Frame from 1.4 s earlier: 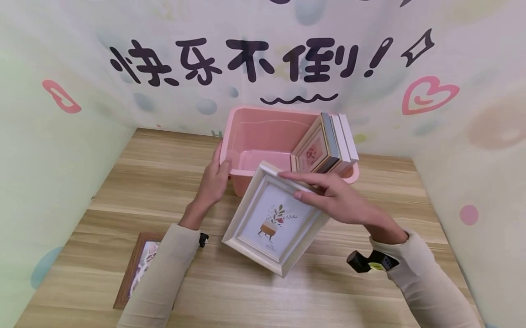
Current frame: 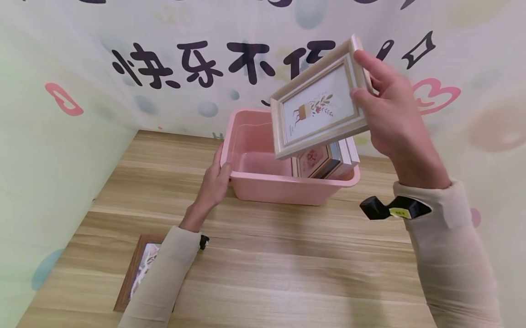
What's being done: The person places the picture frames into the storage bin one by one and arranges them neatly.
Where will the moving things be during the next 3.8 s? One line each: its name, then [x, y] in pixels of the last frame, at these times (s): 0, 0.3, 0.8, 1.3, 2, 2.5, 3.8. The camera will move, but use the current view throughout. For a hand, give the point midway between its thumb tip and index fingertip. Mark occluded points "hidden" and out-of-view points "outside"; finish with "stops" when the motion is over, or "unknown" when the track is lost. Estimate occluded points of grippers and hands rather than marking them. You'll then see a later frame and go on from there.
cream picture frame with plant print: [318, 105] [317, 108] [321, 121] [320, 135] [312, 145] [306, 149] [303, 155]
right hand: [351, 68] [343, 70] [340, 83] [336, 103] [322, 120] [313, 131] [309, 138]

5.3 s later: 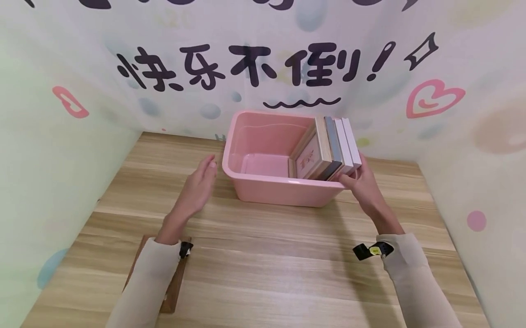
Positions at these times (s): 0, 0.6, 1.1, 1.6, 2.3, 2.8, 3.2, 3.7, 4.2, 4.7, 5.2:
brown wooden frame with cat picture: [156, 273] [156, 273] [156, 273] [158, 273] [164, 262] [181, 217] [197, 182] [232, 141] [270, 110] [297, 115] [302, 130]
left hand: [213, 158] [184, 197] [170, 224] [177, 240] [179, 233] [190, 191] [201, 164] [234, 130] [272, 101] [298, 113] [306, 127]

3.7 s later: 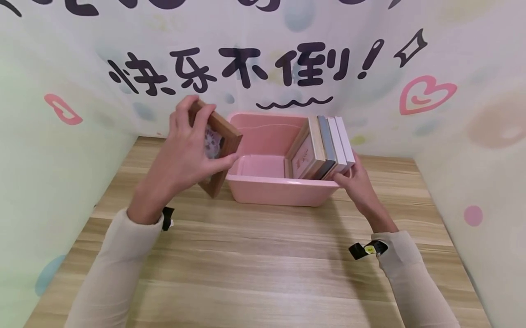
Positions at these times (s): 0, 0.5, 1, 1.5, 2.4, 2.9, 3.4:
brown wooden frame with cat picture: [210, 147] [251, 114] [279, 118] [288, 133] [297, 142] [296, 152] [297, 155]
left hand: [225, 132] [262, 103] [289, 113] [299, 127] [307, 137] [303, 150] [299, 153]

